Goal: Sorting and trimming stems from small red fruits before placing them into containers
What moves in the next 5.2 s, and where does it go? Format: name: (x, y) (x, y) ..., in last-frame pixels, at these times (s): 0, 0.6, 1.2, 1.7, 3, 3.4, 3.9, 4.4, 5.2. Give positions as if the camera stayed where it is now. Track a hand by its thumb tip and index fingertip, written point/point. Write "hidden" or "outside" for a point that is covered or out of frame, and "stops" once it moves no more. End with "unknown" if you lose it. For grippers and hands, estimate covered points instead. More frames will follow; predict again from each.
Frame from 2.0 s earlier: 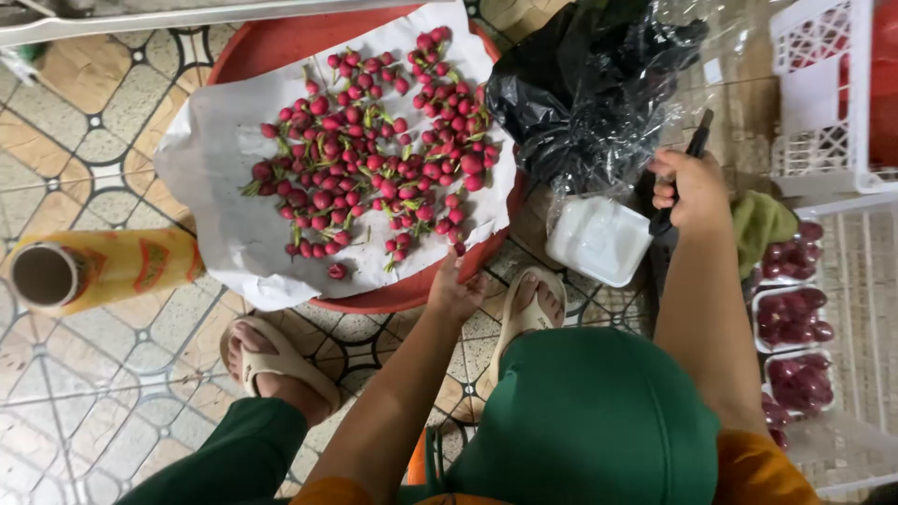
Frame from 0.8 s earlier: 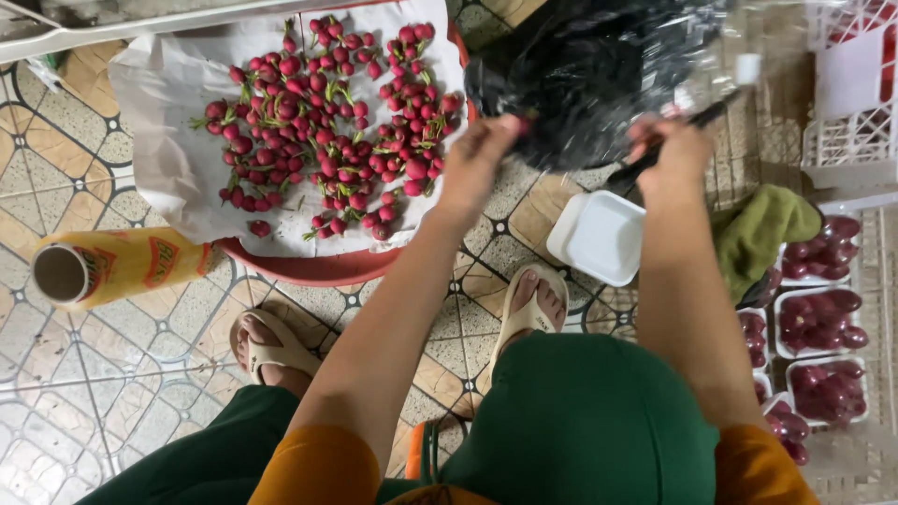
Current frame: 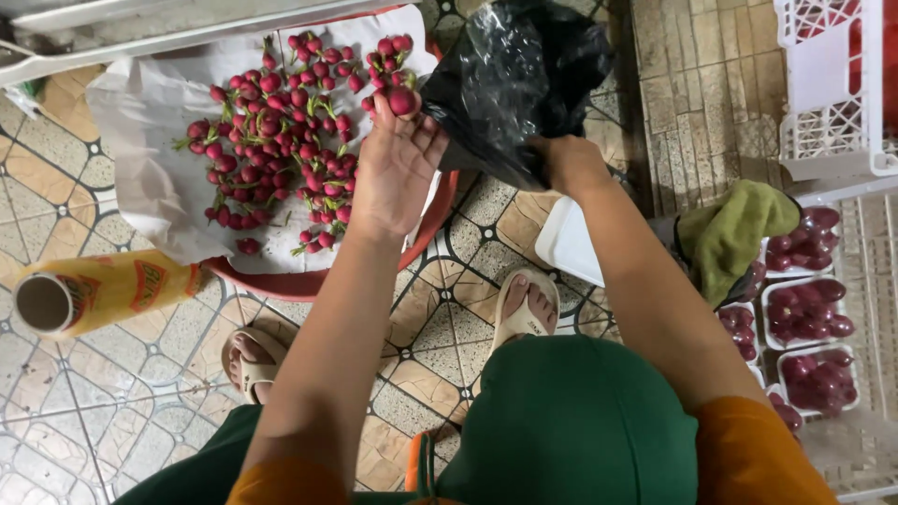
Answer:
black plastic bag: (516, 95) (443, 279) (443, 255) (441, 273) (431, 294) (422, 286) (415, 322) (414, 305) (414, 305)
black-handled knife: (610, 185) (556, 260) hidden hidden hidden hidden (510, 247) (456, 297) (447, 306)
clear plastic wrap scrap: (502, 70) (439, 252) (501, 196) (418, 256) hidden (445, 294) hidden hidden hidden
small red radish: (403, 101) (317, 418) (417, 386) (389, 310) hidden (360, 276) (402, 257) (409, 296) (411, 308)
left hand: (378, 104)/(413, 105) (306, 412)/(327, 419) (440, 397)/(424, 387) (388, 309)/(388, 299) (376, 272)/(367, 289) (365, 285)/(348, 277) (403, 253)/(406, 265) (409, 305)/(408, 286) (422, 314)/(407, 296)
right hand: (559, 165)/(524, 144) (509, 305)/(516, 303) (510, 256)/(512, 227) (441, 256)/(420, 231) (483, 320)/(466, 321) (507, 273)/(468, 281) (494, 268)/(488, 278) (459, 293)/(439, 278) (452, 313)/(431, 292)

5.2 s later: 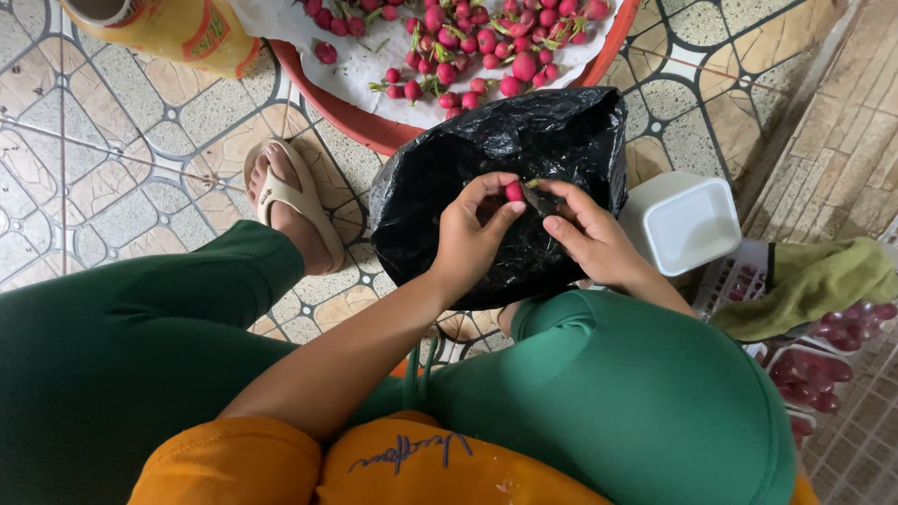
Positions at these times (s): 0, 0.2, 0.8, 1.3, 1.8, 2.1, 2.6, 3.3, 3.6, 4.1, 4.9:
black-handled knife: (547, 208) (543, 207) (535, 211) (550, 205) (742, 198) (741, 197) (780, 216) (805, 120) (749, 76) (760, 79) (584, 156)
white foam tray: (692, 226) (692, 226) (692, 226) (692, 226) (690, 220) (695, 218) (714, 207) (729, 103) (687, 82) (659, 95) (659, 95)
small red radish: (515, 192) (513, 191) (509, 195) (507, 196) (540, 205) (551, 196) (663, 203) (708, 78) (672, 65) (643, 79) (643, 79)
left hand: (526, 203)/(515, 179) (521, 203)/(512, 179) (518, 204)/(508, 184) (512, 203)/(506, 183) (542, 218)/(547, 193) (552, 205)/(554, 176) (653, 219)/(669, 191) outside (389, 46)/(391, 38) (413, 75)/(411, 73) (493, 83)/(486, 32)
right hand: (550, 217)/(537, 187) (547, 218)/(531, 190) (540, 218)/(524, 193) (550, 214)/(538, 190) (727, 216)/(748, 208) (729, 218)/(748, 211) (761, 218)/(773, 205) (765, 125)/(783, 119) (723, 99)/(739, 94) (730, 71)/(741, 85) (563, 178)/(554, 148)

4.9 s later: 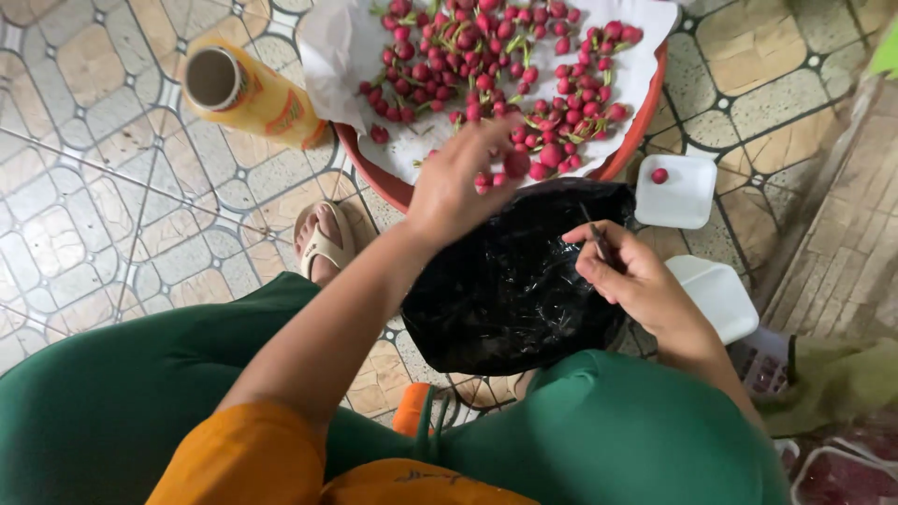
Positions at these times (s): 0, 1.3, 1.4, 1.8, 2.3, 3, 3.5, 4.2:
black-handled knife: (600, 244) (571, 257) (570, 257) (559, 256) (557, 258) (557, 247) (565, 249) (713, 165)
small red radish: (516, 164) (537, 244) (536, 244) (529, 250) (527, 253) (542, 261) (511, 236) (682, 183)
left hand: (522, 178)/(519, 142) (552, 252)/(531, 233) (550, 253)/(530, 235) (547, 255)/(527, 241) (544, 258)/(524, 245) (556, 273)/(532, 255) (498, 230)/(517, 230) (412, 49)/(436, 61)
right hand: (581, 261)/(573, 234) (574, 263)/(561, 221) (574, 264)/(560, 224) (566, 266)/(554, 230) (563, 266)/(549, 234) (561, 257)/(552, 228) (575, 266)/(578, 230) (674, 184)/(713, 152)

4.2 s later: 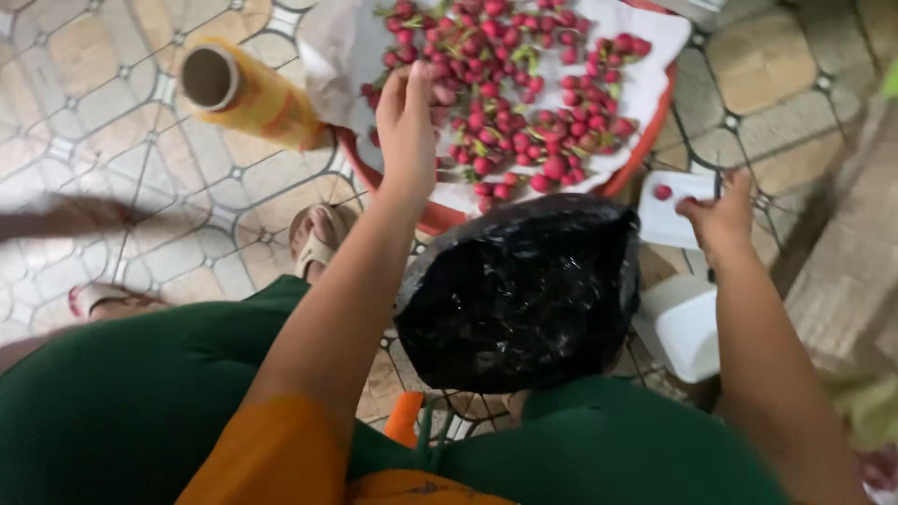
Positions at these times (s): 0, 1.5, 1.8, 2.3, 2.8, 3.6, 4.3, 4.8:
black-handled knife: (717, 189) (678, 279) (619, 277) (605, 264) (601, 256) (575, 302) outside outside
green cloth: (867, 400) (867, 400) (867, 400) (867, 400) (867, 400) (867, 400) (867, 400) (852, 424)
small red radish: hidden (544, 162) (560, 213) (567, 217) (568, 222) (523, 252) (536, 240) (524, 225)
left hand: (416, 66)/(441, 78) (561, 177)/(554, 153) (561, 220)/(555, 208) (582, 233)/(571, 210) (581, 236)/(573, 212) (532, 263)/(522, 239) (539, 250)/(534, 236) (522, 236)/(527, 213)
right hand: (677, 206)/(718, 176) (674, 284)/(648, 245) (633, 285)/(613, 242) (610, 268)/(604, 228) (609, 263)/(616, 213) (580, 310)/(566, 280) outside (880, 428)/outside

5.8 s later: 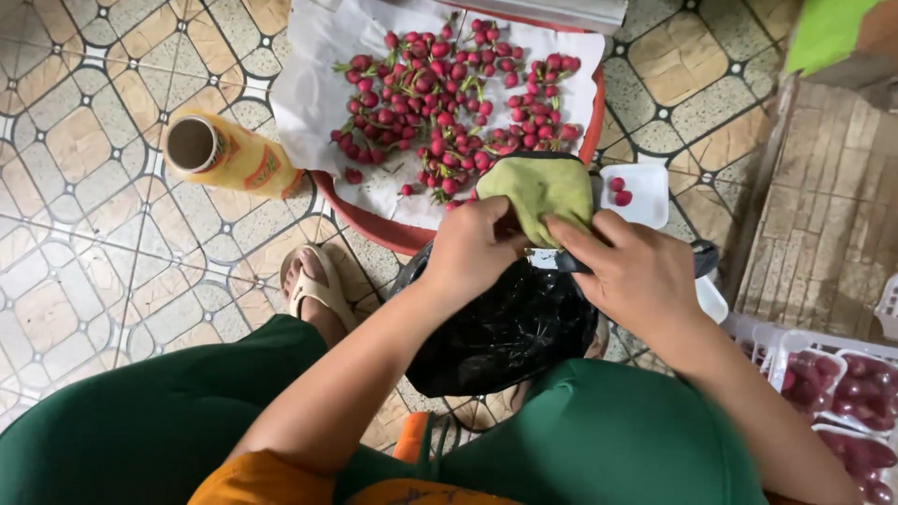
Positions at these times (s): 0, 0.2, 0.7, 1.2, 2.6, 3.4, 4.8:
black-handled knife: (561, 261) (571, 249) (736, 322) (870, 382) (644, 199) (603, 136) (581, 173)
green cloth: (544, 194) (558, 190) (817, 247) (808, 355) hidden (823, 349) (823, 349)
small red radish: (535, 227) (536, 227) (511, 207) (553, 244) (634, 220) hidden hidden
left hand: (528, 241)/(514, 232) (543, 244)/(543, 219) (516, 223)/(520, 200) (556, 256)/(565, 228) (440, 147)/(430, 151) (537, 151)/(526, 138) (509, 151)/(513, 135)
right hand: (572, 246)/(551, 221) (595, 257)/(577, 224) (871, 292)/outside (845, 355)/(870, 374) (628, 211)/(653, 189) (548, 146)/(587, 88) (588, 144)/(577, 121)

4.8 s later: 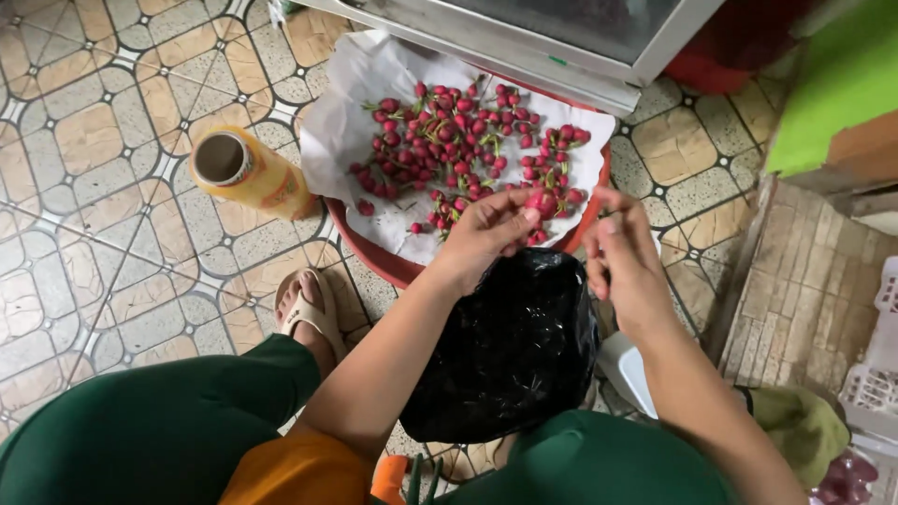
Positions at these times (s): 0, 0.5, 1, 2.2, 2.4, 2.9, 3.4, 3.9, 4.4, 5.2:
black-handled knife: (603, 241) (569, 233) (564, 252) (526, 337) (523, 337) (520, 336) (556, 314) (651, 264) (645, 255) (658, 257)
small red radish: (542, 205) (541, 211) (538, 240) (495, 341) (495, 340) (493, 341) (498, 332) (601, 244) (631, 270) (634, 270)
left hand: (539, 213)/(541, 198) (550, 229)/(542, 191) (543, 260)/(538, 216) (509, 355)/(489, 327) (507, 350)/(488, 328) (504, 353)/(488, 329) (510, 345)/(490, 319) (549, 261)/(544, 178) (419, 201)/(419, 192) (452, 198)/(460, 199)
right hand: (614, 217)/(603, 195) (575, 244)/(575, 208) (568, 266)/(571, 225) (522, 339)/(508, 315) (522, 338)/(507, 311) (520, 340)/(504, 315) (525, 334)/(539, 274) (610, 252)/(641, 206) (627, 270)/(654, 248) (645, 244)/(661, 226)

